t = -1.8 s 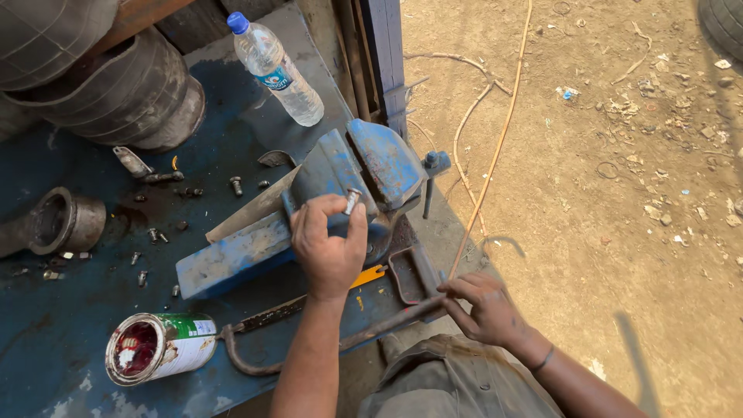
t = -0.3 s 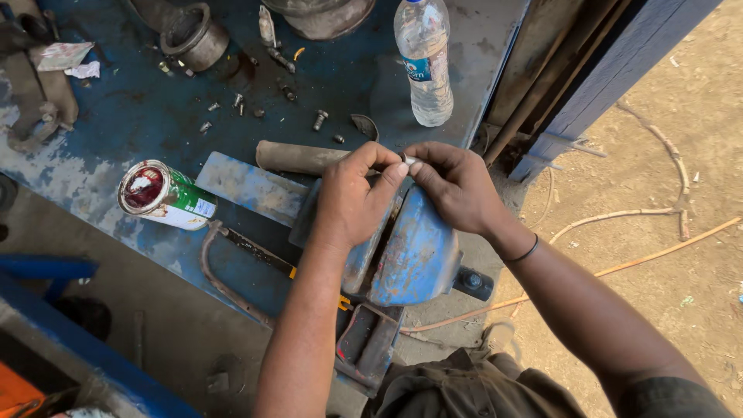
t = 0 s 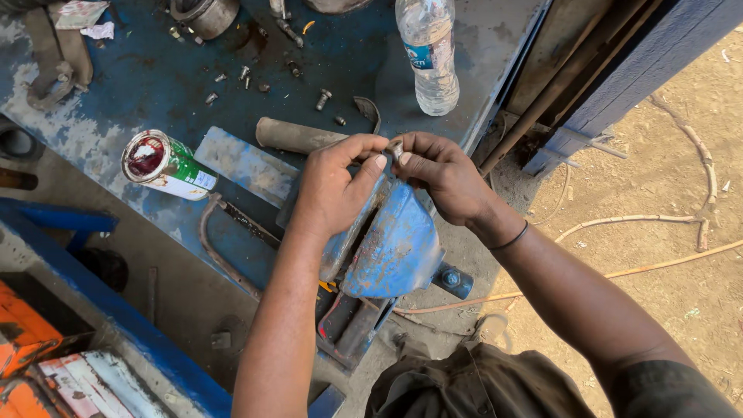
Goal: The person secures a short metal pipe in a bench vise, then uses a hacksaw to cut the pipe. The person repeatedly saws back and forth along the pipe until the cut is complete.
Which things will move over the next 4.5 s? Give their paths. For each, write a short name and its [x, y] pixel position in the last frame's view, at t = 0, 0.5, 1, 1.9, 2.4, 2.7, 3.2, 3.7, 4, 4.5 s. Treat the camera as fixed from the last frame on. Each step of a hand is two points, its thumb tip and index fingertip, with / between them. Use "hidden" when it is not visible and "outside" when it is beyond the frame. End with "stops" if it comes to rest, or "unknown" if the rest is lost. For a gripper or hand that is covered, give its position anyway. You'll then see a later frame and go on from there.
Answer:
short metal pipe: [396, 152] [407, 145] [404, 159] [395, 169] [396, 170] [395, 172] [395, 170] [393, 176] [388, 176] [383, 178]
blue vise handle bar: [453, 280] [453, 280] [453, 280] [453, 280] [453, 280] [453, 280] [453, 280] [453, 280] [448, 282] [509, 170]
left hand: [382, 158]/[382, 143] [384, 145]/[394, 135] [385, 142]/[397, 136] [373, 153]/[383, 144] [374, 152]/[383, 143] [376, 153]/[386, 144] [393, 150]/[396, 139] [404, 161]/[405, 158] [398, 161]/[400, 159] [396, 163]/[394, 166]
right hand: [397, 155]/[385, 148] [408, 140]/[400, 134] [405, 134]/[399, 148] [407, 149]/[408, 163] [404, 152]/[409, 160] [399, 156]/[407, 158] [405, 152]/[400, 160] [471, 196]/[468, 190] [438, 247]/[415, 270] [485, 142]/[476, 166]

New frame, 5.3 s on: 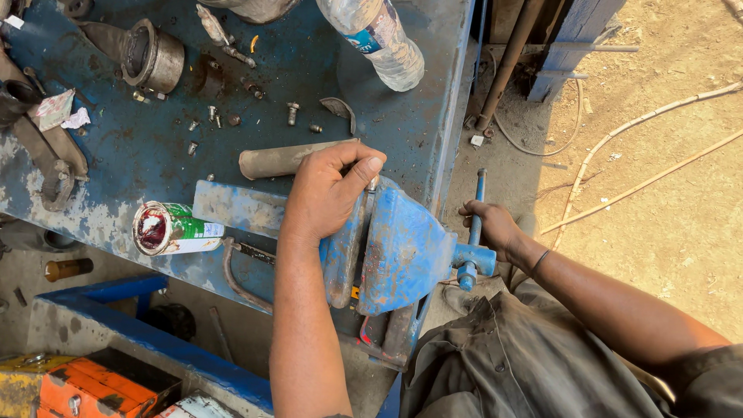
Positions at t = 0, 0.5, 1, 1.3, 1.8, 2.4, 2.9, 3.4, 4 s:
blue vise handle bar: [475, 230] [474, 226] [473, 225] [476, 222] [491, 121] [483, 112] [474, 223] [451, 364] [470, 271]
left hand: [381, 160]/[381, 164] [379, 166]/[376, 167] [367, 208]/[369, 188] [368, 214]/[365, 199] [365, 216]/[363, 205] [365, 216]/[363, 205] [363, 215]/[366, 204] [364, 196]/[372, 182] [363, 198]/[378, 162]
right hand: [453, 190]/[444, 204] [456, 189]/[444, 206] [455, 187]/[444, 205] [456, 188]/[445, 205] [467, 120]/[471, 131] [462, 147]/[455, 148] [473, 164]/[462, 177] [439, 404]/[439, 381] [441, 343]/[443, 339]

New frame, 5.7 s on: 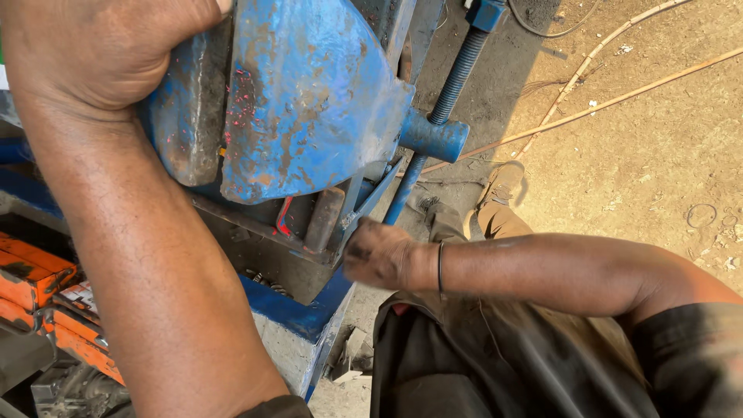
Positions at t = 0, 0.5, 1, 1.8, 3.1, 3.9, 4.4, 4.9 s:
blue vise handle bar: [425, 145] [435, 125] outside [448, 128] [398, 220] outside [482, 17] [457, 114]
right hand: [375, 277]/[366, 272] [378, 196]/[351, 178] outside [412, 125]/[401, 137] [388, 266]/[365, 283] outside outside [416, 117]/[402, 148]

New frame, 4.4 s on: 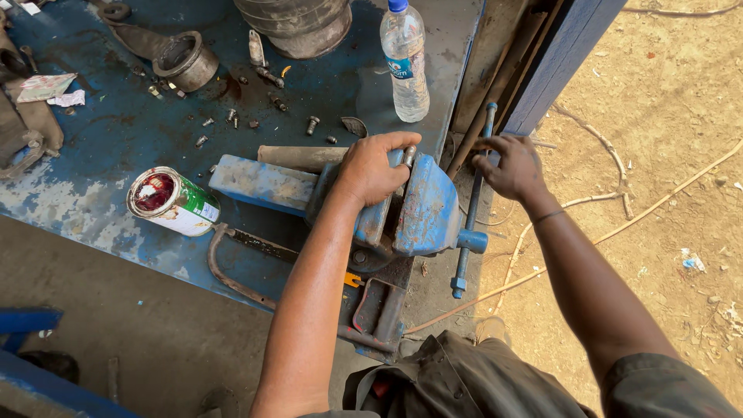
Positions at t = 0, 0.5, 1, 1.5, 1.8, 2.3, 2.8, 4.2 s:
blue vise handle bar: [475, 197] [462, 250] [461, 256] [458, 262] [457, 268] [458, 268] [466, 244] [447, 298]
left hand: [404, 168]/[417, 137] [404, 167]/[416, 139] [406, 169]/[415, 148] [407, 163]/[420, 141] [411, 161]/[421, 139] [409, 161]/[421, 133] [408, 163]/[421, 137] [391, 170]/[400, 148]
right hand: [467, 149]/[469, 137] [437, 252]/[427, 275] [449, 262]/[424, 285] [442, 265]/[421, 290] [444, 274]/[424, 300] [445, 268]/[420, 298] [449, 263]/[427, 292] [463, 287]/[439, 305]

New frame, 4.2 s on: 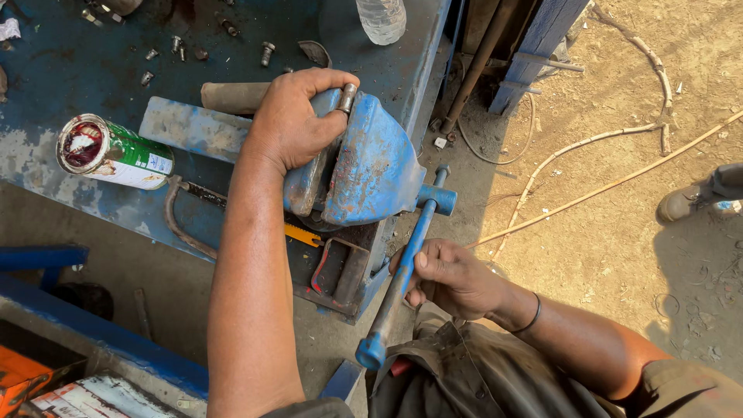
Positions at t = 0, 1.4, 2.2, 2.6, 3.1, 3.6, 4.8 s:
short metal pipe: [347, 99] [354, 101] [368, 104] [367, 100] [361, 113] [346, 117] [339, 119]
blue vise handle bar: [406, 265] [451, 147] [466, 124] [453, 130] [462, 126] [452, 121] [419, 233]
left hand: [340, 112]/[353, 82] [344, 114]/[352, 86] [356, 117]/[360, 89] [356, 110]/[362, 86] [352, 123]/[357, 92] [337, 131]/[338, 101] [329, 135]/[342, 103]
right hand: [424, 255]/[400, 272] [421, 105]/[428, 74] outside outside outside [457, 2]/outside [356, 387]/[362, 373]

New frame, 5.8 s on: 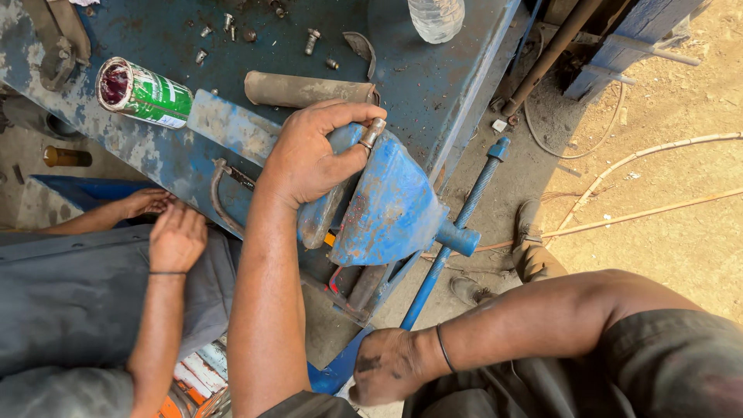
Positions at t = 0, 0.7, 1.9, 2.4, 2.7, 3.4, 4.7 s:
blue vise handle bar: [439, 262] [434, 268] [477, 182] [490, 178] [497, 185] [476, 193] [535, 194]
left hand: [362, 150]/[378, 113] [364, 149]/[380, 113] [360, 144]/[374, 105] [355, 151]/[371, 106] [351, 163]/[371, 112] [216, 206]/[215, 204] [395, 348]/[408, 352]
right hand: [378, 386]/[383, 378] [357, 408]/[358, 393] [511, 44]/[511, 29] [504, 30]/[508, 37] [515, 29]/[515, 37] [483, 77]/[510, 76] [581, 119]/[543, 141]

